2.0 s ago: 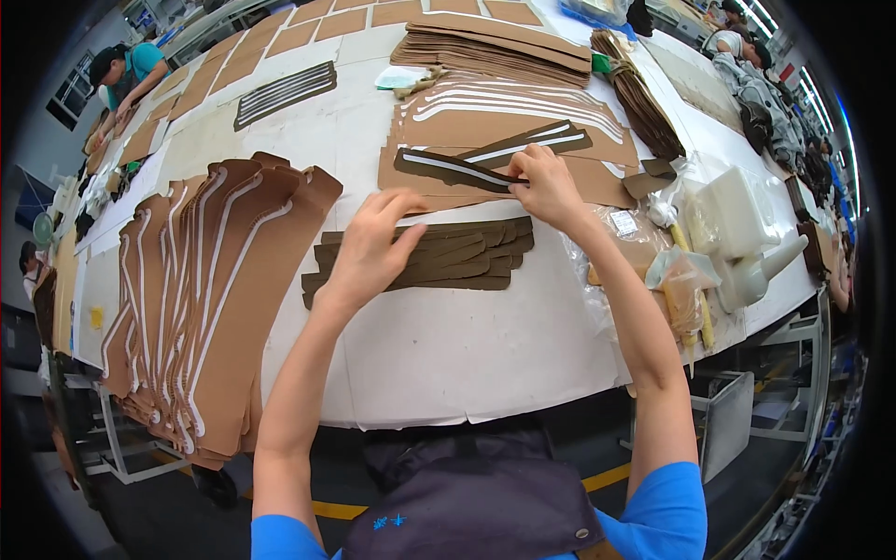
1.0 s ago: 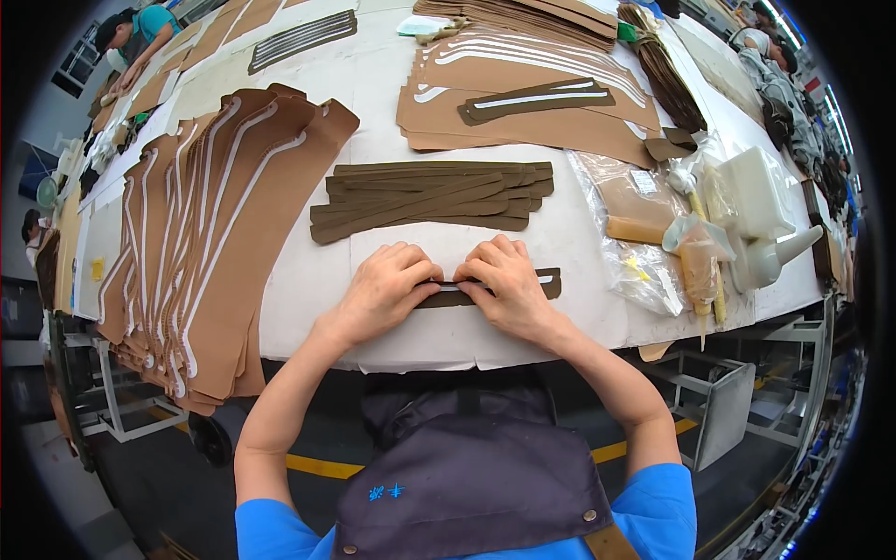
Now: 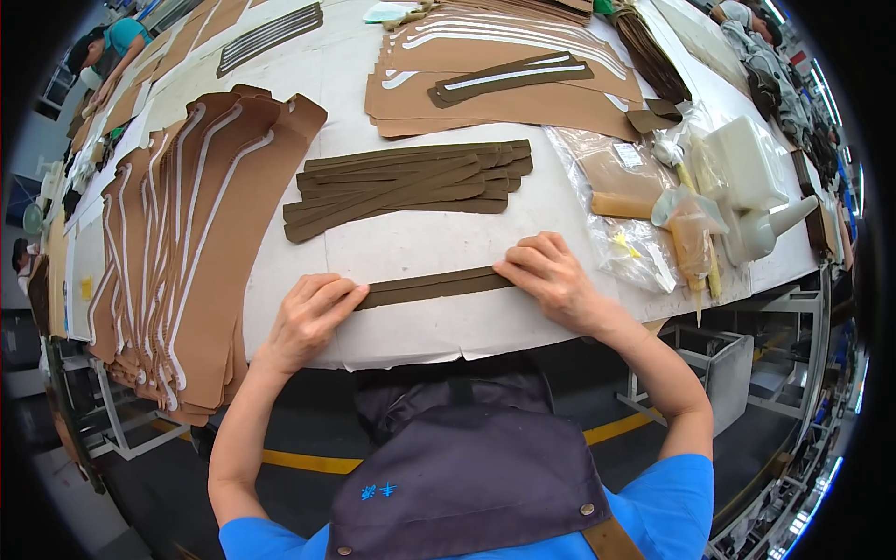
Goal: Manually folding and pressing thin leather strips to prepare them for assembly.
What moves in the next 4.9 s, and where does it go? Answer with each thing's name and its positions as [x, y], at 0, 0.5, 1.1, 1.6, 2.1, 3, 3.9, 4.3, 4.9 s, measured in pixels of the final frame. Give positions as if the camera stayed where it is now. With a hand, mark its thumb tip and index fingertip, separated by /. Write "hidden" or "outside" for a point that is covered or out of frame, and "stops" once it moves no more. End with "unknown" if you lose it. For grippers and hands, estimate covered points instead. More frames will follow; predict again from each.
olive leather strip with white tape: [434, 286] [419, 289] [439, 286] [433, 286] [428, 290] [400, 187] hidden hidden hidden
olive leather strip with white tape: [512, 78] [512, 78] [512, 78] [512, 78] [512, 78] [512, 78] [516, 75] [549, 59] [498, 277]
left hand: [340, 309]/[360, 287] [331, 303]/[341, 266] [363, 316]/[365, 284] [450, 328]/[453, 272] [347, 343]/[312, 290] [367, 204]/[364, 195] [423, 118]/[434, 104] [436, 117]/[443, 102] [403, 206]/[431, 264]
right hand: [522, 290]/[503, 267] [489, 310]/[481, 272] [523, 328]/[550, 265] [470, 340]/[468, 270] [471, 337]/[474, 260] [491, 97]/[488, 93] [473, 101]/[470, 95] [562, 50]/[560, 53] [425, 308]/[436, 285]

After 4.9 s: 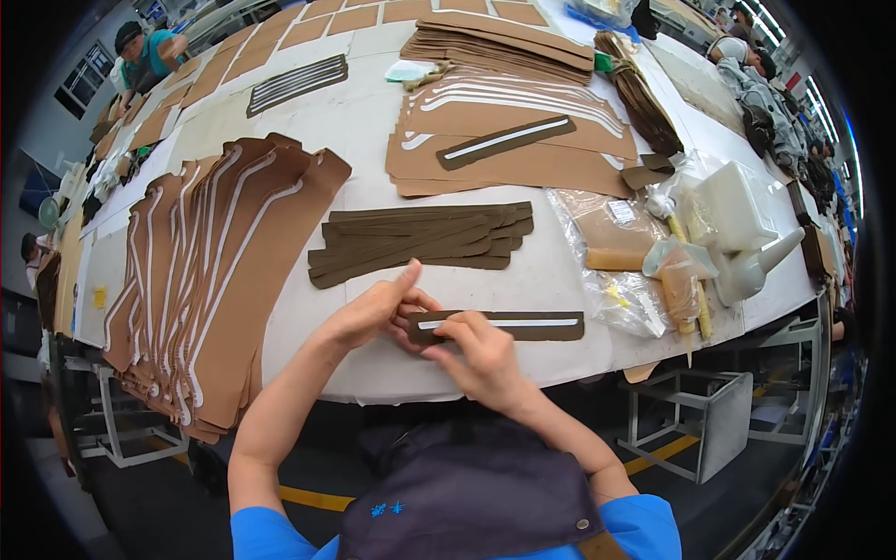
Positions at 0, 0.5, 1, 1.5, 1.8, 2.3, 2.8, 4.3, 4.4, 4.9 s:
olive leather strip with white tape: [497, 325] [438, 327] [442, 331] [444, 332] [447, 332] [440, 332] [446, 331] hidden hidden hidden
olive leather strip with white tape: [505, 141] [505, 141] [505, 141] [505, 141] [505, 141] [505, 141] [505, 141] [474, 321] [457, 320] [449, 321]
left hand: [416, 260]/[438, 313] [375, 336]/[374, 323] [428, 330]/[428, 321] [393, 339]/[418, 324] [344, 345]/[364, 327] [396, 359]/[401, 312] [382, 382]/[357, 317] [416, 343]/[422, 336] [401, 343]/[405, 327] [421, 325]/[419, 314]
right hand: [432, 351]/[442, 331] [459, 326]/[450, 311] [456, 326]/[448, 319] [476, 341]/[458, 321] [540, 339]/[524, 316] [451, 382]/[459, 317] [527, 369]/[550, 312] [434, 360]/[431, 343] [435, 329]/[429, 307] [445, 321]/[438, 314]

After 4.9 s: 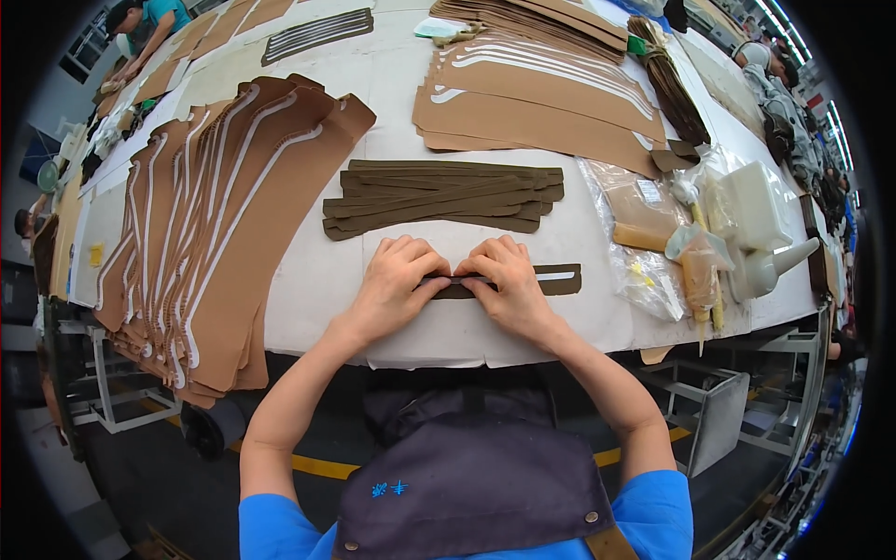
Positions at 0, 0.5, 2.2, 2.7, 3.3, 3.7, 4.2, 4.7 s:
olive leather strip with white tape: [473, 284] [473, 286] [486, 285] [453, 234] hidden hidden hidden hidden
left hand: [443, 285]/[442, 273] [408, 294]/[437, 279] [431, 295]/[427, 260] [404, 238]/[404, 221] [568, 283]/[559, 244] [531, 227]/[523, 219] [532, 231]/[530, 217] [536, 222]/[540, 209]
right hand: [468, 283]/[462, 275] [495, 295]/[471, 276] [551, 304]/[563, 265] [478, 242]/[464, 231] [405, 37]/[406, 38] [384, 15]/[385, 14] [368, 12]/[375, 17] [358, 3]/[367, 7]

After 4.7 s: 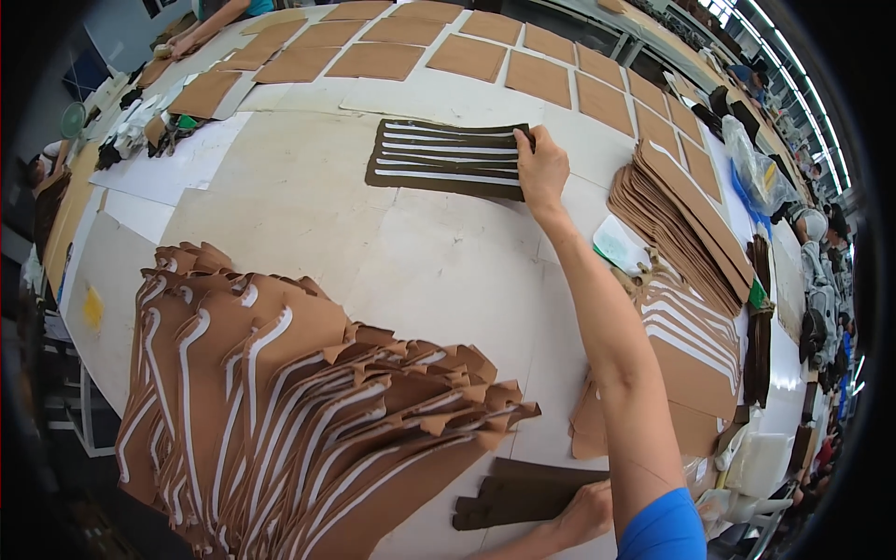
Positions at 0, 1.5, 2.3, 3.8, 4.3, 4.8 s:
bunch of olive leather strips with white tape: [448, 158] [648, 428] [641, 423] stops
olive leather strip with white tape: hidden [614, 422] [751, 411] [539, 533] stops
left hand: [616, 504]/[624, 498] [561, 422]/[579, 415] [584, 430]/[592, 410] [531, 541]/[538, 537] [499, 543]/[531, 541] [443, 545]/[473, 541]
right hand: [516, 130]/[523, 139] [608, 435]/[618, 430] [764, 433]/[764, 419] [551, 535]/[548, 535] [563, 550]/[563, 541] [606, 545]/[610, 535]

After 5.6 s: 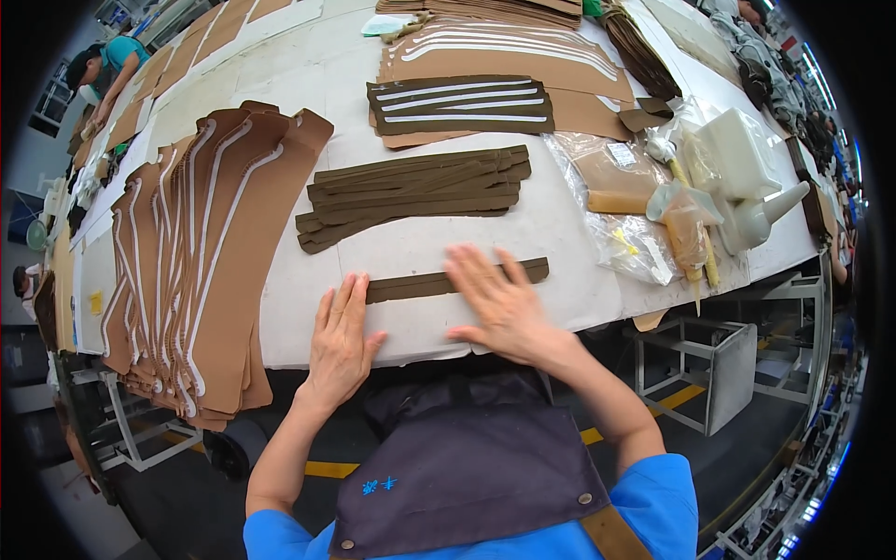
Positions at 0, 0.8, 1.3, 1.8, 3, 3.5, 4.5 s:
olive leather strip with white tape: [442, 283] [444, 255] [417, 214] hidden hidden hidden hidden
olive leather strip with white tape: [463, 119] [468, 121] [463, 105] [481, 253] [448, 284] [458, 286] [456, 285]
left hand: [380, 332]/[361, 280] [410, 266]/[404, 252] [397, 109]/[407, 103] [420, 182]/[447, 248] [394, 294]/[420, 278] [336, 301]/[358, 281] [494, 363]/[493, 295]
right hand: [448, 335]/[454, 261] [445, 130]/[447, 124] [481, 105]/[479, 101] [471, 268]/[475, 253] [470, 296]/[451, 272] [569, 296]/[556, 270] [555, 307]/[576, 249]

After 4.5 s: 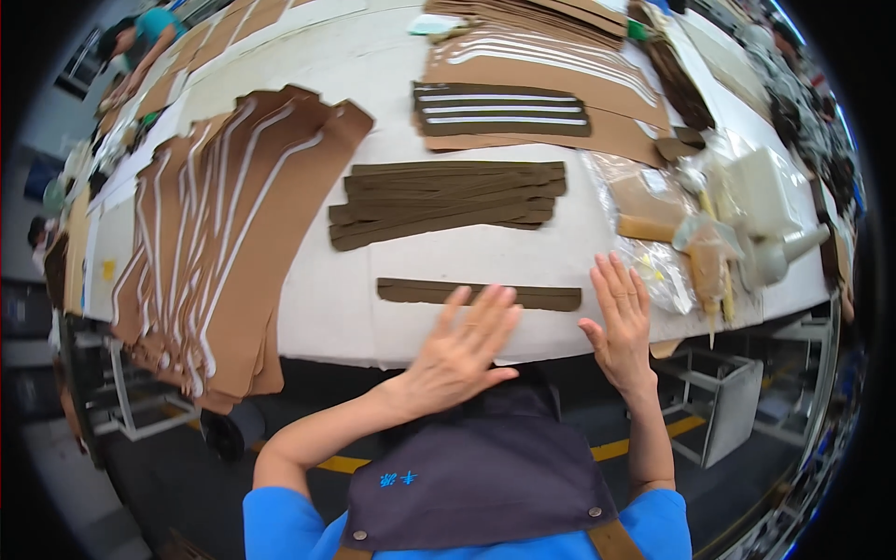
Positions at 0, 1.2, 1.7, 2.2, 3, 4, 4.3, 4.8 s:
olive leather strip with white tape: [479, 294] [464, 291] [475, 281] [427, 235] stops
olive leather strip with white tape: [505, 123] [505, 123] [505, 123] [498, 121] [690, 199] [478, 294] stops
left hand: [508, 374]/[514, 307] [412, 307]/[402, 264] [434, 289]/[429, 272] [416, 114]/[436, 102] [480, 168]/[470, 162] [450, 290]/[453, 278] [448, 293]/[454, 283] [398, 302]/[423, 285]
right hand: [573, 323]/[598, 268] [520, 335]/[534, 269] [474, 136]/[470, 129] [460, 136]/[458, 132] [689, 231]/[695, 218] [475, 289]/[472, 281] [482, 294]/[473, 287] [527, 311]/[515, 287]

